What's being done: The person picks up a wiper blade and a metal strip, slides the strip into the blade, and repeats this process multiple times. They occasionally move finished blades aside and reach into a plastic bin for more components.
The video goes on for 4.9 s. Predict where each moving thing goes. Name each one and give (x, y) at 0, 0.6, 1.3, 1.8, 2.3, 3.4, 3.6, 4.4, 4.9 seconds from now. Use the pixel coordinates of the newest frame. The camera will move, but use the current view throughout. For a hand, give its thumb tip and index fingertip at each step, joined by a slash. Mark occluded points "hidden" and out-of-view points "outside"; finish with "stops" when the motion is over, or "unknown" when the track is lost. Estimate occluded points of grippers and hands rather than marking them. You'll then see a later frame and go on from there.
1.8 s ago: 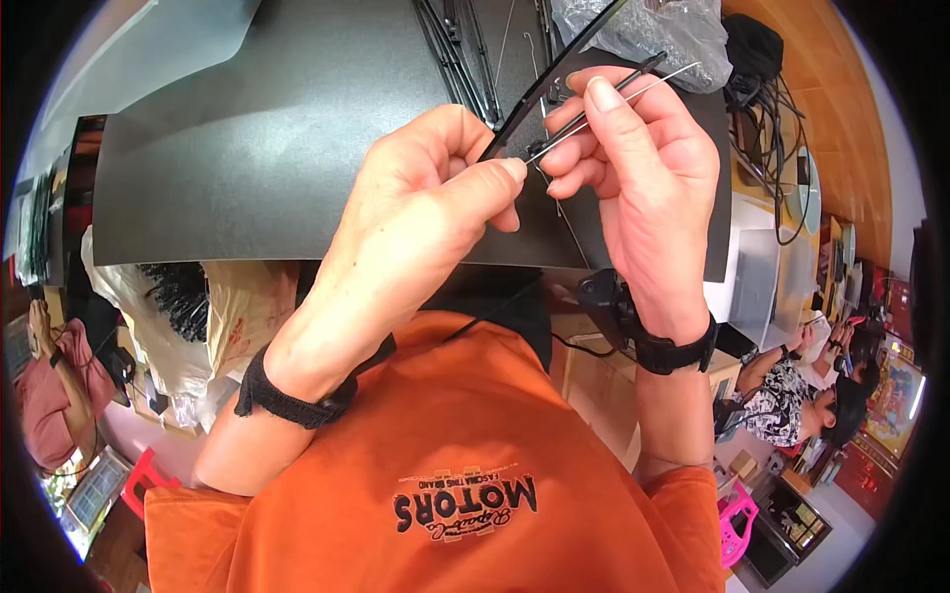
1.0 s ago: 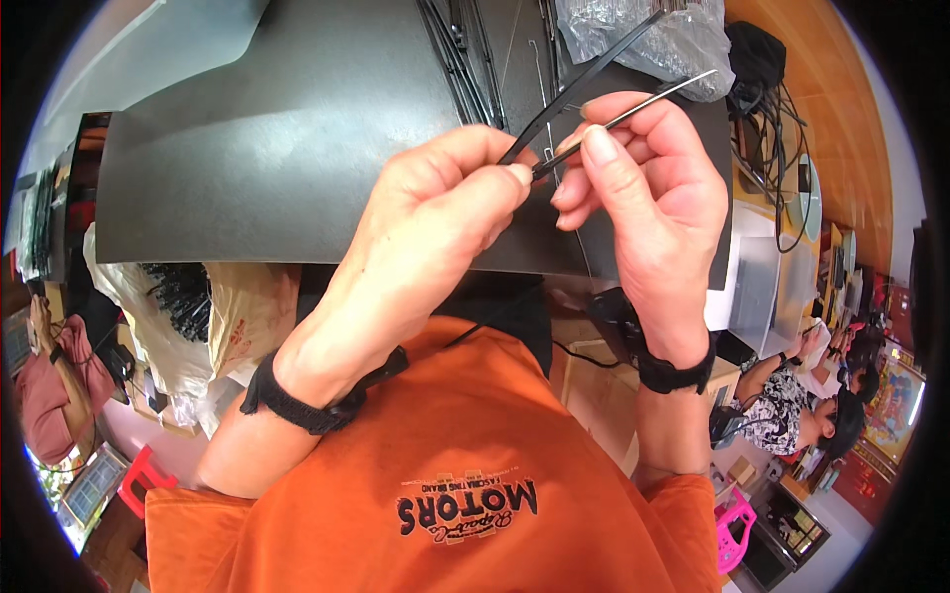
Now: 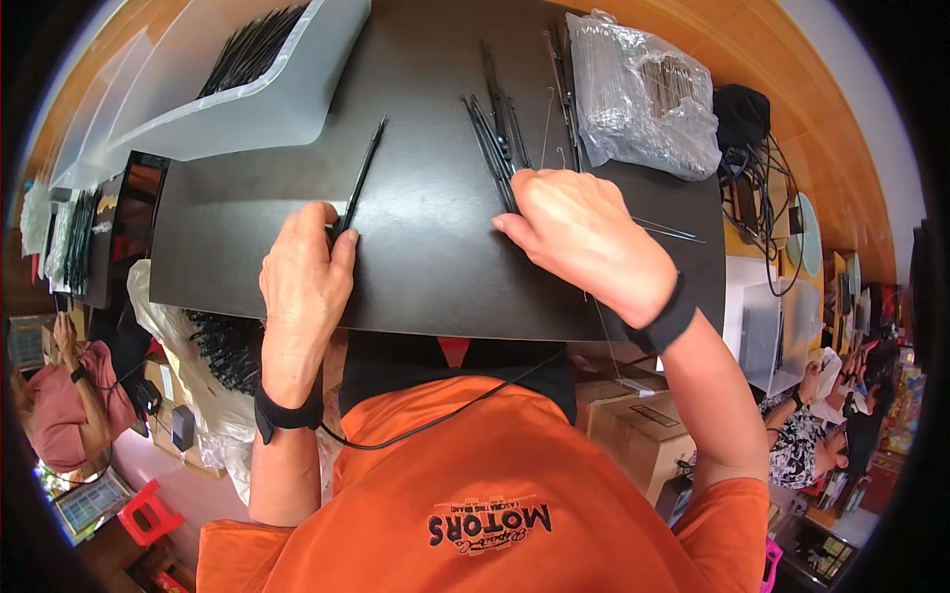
black hinged blade: (490, 160) (468, 168) (444, 215) (431, 227) (438, 236) (453, 220) (454, 211) (477, 258) (472, 269)
thin hooked metal wire: (606, 329) (606, 329) (606, 329) (608, 289) (547, 307) (626, 227) (612, 234) (552, 278) (533, 289)
left hand: (343, 231)/(323, 220) (468, 209)/(473, 225) (458, 218)/(467, 231) (440, 233)/(452, 240) (444, 243)/(450, 252) (465, 219)/(482, 237) (459, 218)/(485, 240) (482, 230)/(521, 251) (476, 228)/(521, 247)
right hand: (518, 218)/(541, 213) (516, 228)/(535, 236) (656, 330)/(662, 324) (627, 355)/(621, 372) (628, 352)/(629, 363) (647, 217)/(613, 220) (599, 231)/(570, 242) (580, 224)/(560, 260) (557, 225)/(541, 261)

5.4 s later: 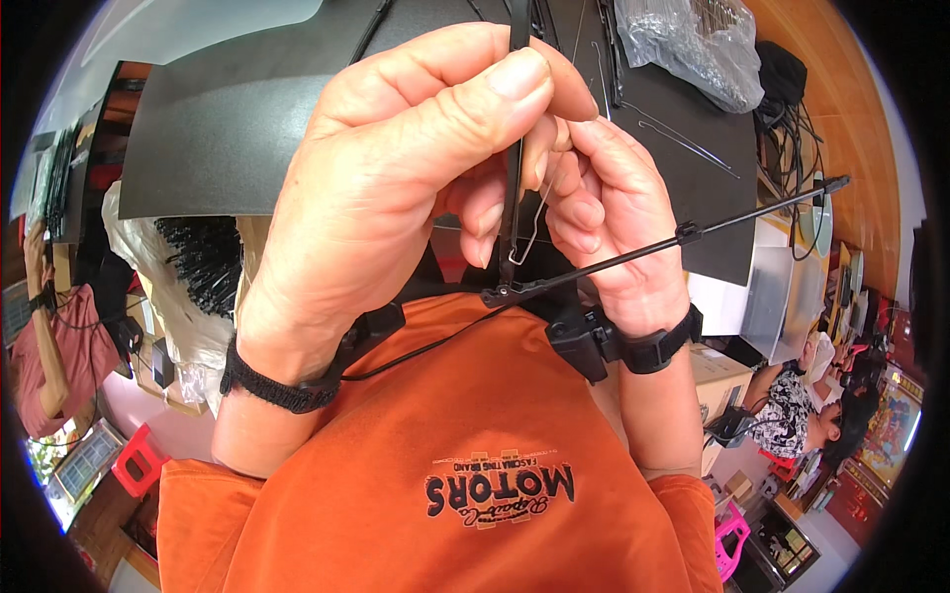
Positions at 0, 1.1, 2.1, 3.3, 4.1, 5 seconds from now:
black hinged blade: (518, 96) (492, 108) (589, 117) (590, 135) (506, 89) (351, 46)
black hinged blade: (533, 71) (533, 71) (533, 71) (533, 71) (533, 71) (505, 66)
thin hooked metal wire: (549, 185) (572, 85) (653, 136) (638, 149) hidden hidden
left hand: (530, 39)/(577, 94) (531, 123)/(531, 151) (578, 165)/(551, 173) (571, 183)/(547, 197) (476, 140)/(494, 127) (368, 104)/(363, 79)
right hand: (590, 108)/(569, 143) (659, 134)/(628, 97) (682, 119)/(639, 103) (645, 142)/(630, 115) (631, 162)/(636, 121) (549, 122)/(564, 123)

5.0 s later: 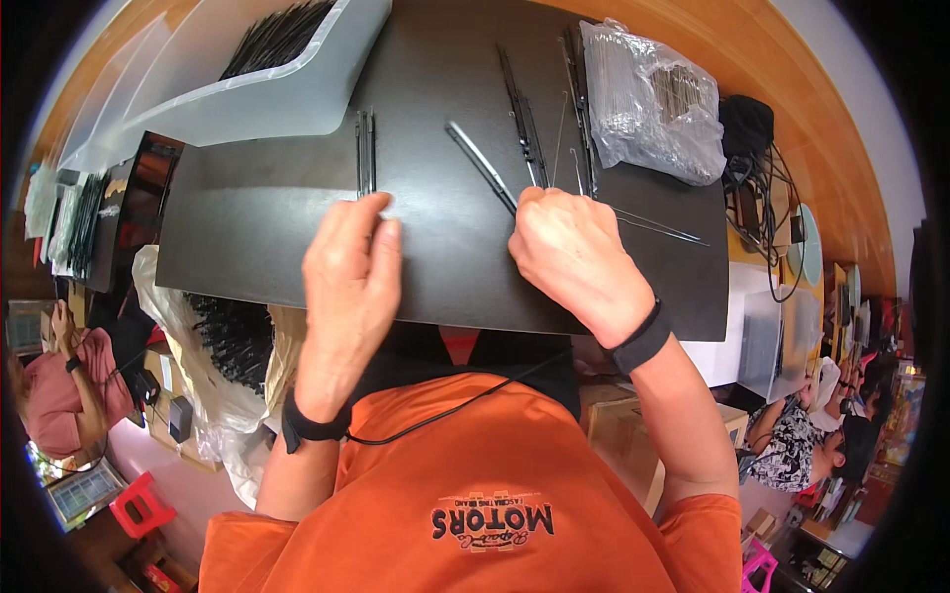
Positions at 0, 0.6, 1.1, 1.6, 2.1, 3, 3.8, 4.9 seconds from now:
black hinged blade: (371, 166) (371, 198) stops
black hinged blade: (496, 181) (505, 231) (484, 217) (487, 226) (495, 235) (583, 279) (559, 261) (557, 266)
thin hooked metal wire: (585, 213) (585, 213) (585, 213) (596, 251) (593, 274) (675, 259) (607, 305) (580, 306)
left hand: (388, 222)/(383, 198) (505, 228)/(503, 243) (483, 219)/(491, 234) (485, 229)/(492, 243) (494, 237)/(498, 253) (566, 305)/(560, 302) (556, 261)/(558, 269) (558, 274)/(564, 273)
right hand: (534, 227)/(546, 227) (509, 293)/(503, 309) (607, 249)/(611, 250) (577, 375)/(601, 308) (597, 340)/(596, 313) (646, 252)/(625, 261) (631, 270)/(605, 289) (601, 264)/(582, 287)

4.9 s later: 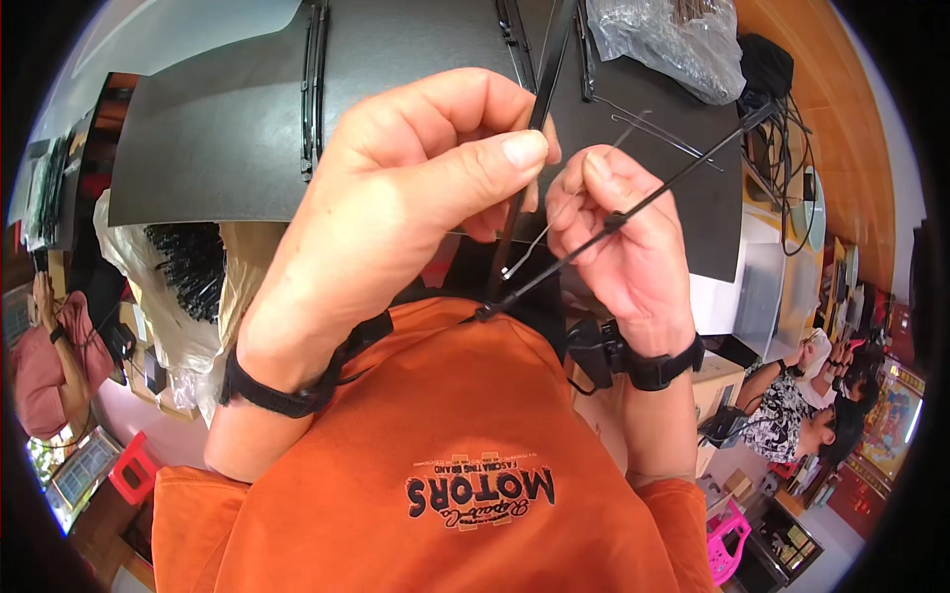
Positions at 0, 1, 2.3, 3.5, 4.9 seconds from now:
black hinged blade: (536, 126) (509, 138) (549, 134) (278, 98) (286, 72)
black hinged blade: (520, 47) (520, 47) (520, 47) (520, 47) (501, 106)
thin hooked metal wire: (572, 200) (572, 119) (612, 154) hidden hidden
left hand: (539, 143)/(549, 152) (527, 159)/(532, 189) (539, 184)/(524, 199) (282, 124)/(276, 101) (497, 72)/(522, 97)
right hand: (600, 158)/(574, 186) (628, 139)/(585, 146) (612, 158)/(608, 146) (547, 168)/(544, 148) (518, 140)/(515, 177)

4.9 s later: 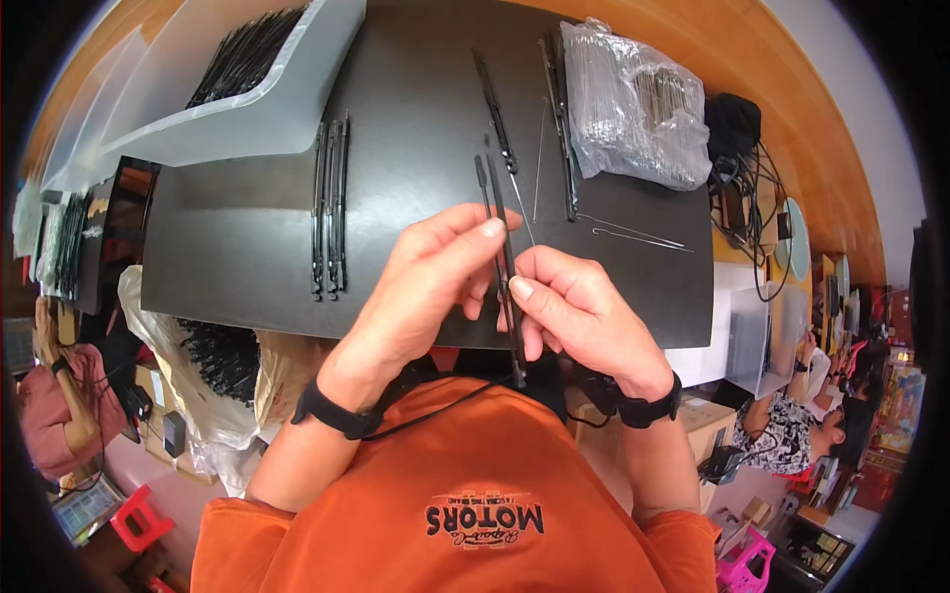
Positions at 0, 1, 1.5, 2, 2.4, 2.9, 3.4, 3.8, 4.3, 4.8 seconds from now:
black hinged blade: (505, 255) (418, 246) (400, 242) (410, 248) (475, 276) (493, 277) (476, 261) (504, 262) (500, 264) (503, 275)
thin hooked metal wire: (518, 196) (522, 212) (511, 263) (532, 296) (584, 270) (593, 260) (545, 328) (526, 334) stops
left hand: (501, 225)/(520, 234) (431, 212)/(433, 249) (405, 207)/(412, 242) (418, 212)/(423, 247) (500, 293)/(494, 310) (514, 301)/(493, 329) (485, 230)/(483, 267) (484, 237)/(488, 276) (478, 253)/(482, 286) (502, 264)/(503, 296)
right hand: (518, 280)/(517, 305) (524, 308)/(540, 248) (544, 347)/(531, 298) (562, 355)/(554, 331) (678, 248)/(645, 245) (618, 245)/(596, 250) (571, 294)/(545, 310) (549, 296)/(522, 313) (543, 296)/(519, 310) (555, 294)/(533, 310)

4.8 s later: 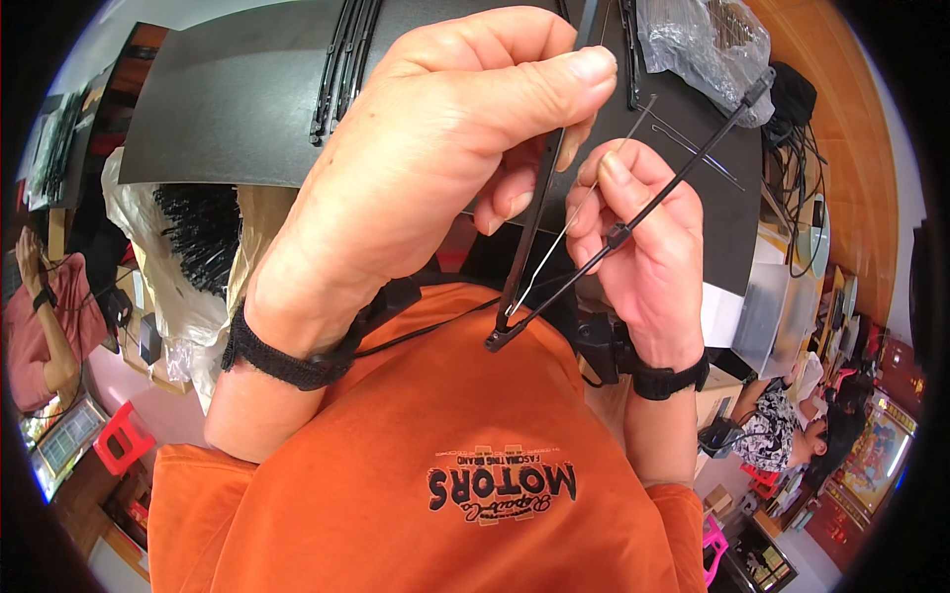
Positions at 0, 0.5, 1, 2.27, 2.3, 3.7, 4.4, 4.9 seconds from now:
black hinged blade: (340, 62) (340, 62) (340, 62) (340, 62) (340, 62) (340, 62) (381, 44) (369, 28)
black hinged blade: (353, 59) (353, 59) (353, 59) (353, 59) (353, 59) (353, 59) (390, 36) (379, 17)
black hinged blade: (327, 67) (327, 67) (327, 67) (327, 67) (327, 67) (327, 67) (327, 67) (352, 18)
black hinged blade: (557, 136) (545, 167) (551, 172) (597, 128) (596, 128) (345, 54) (363, 37) (360, 24)
black hinged blade: (565, 6) (565, 6) (565, 6) (565, 6) (565, 6) (565, 6) outside (543, 16)
thin hooked metal wire: (579, 211) (598, 203) (617, 175) (660, 138) (660, 138) hidden hidden hidden
left hand: (597, 61)/(583, 116) (615, 96)/(590, 130) (583, 194)/(571, 227) (577, 182)/(566, 191) (579, 182)/(570, 192) (332, 95)/(337, 75) (357, 93)/(329, 61) (376, 64)/(345, 35)
right hand: (627, 158)/(596, 174) (667, 145)/(645, 171) (678, 123)/(650, 141) (651, 137)/(639, 116) (650, 139)/(640, 117) (634, 144)/(634, 121) (565, 21)/(588, 32) (574, 99)/(597, 115)

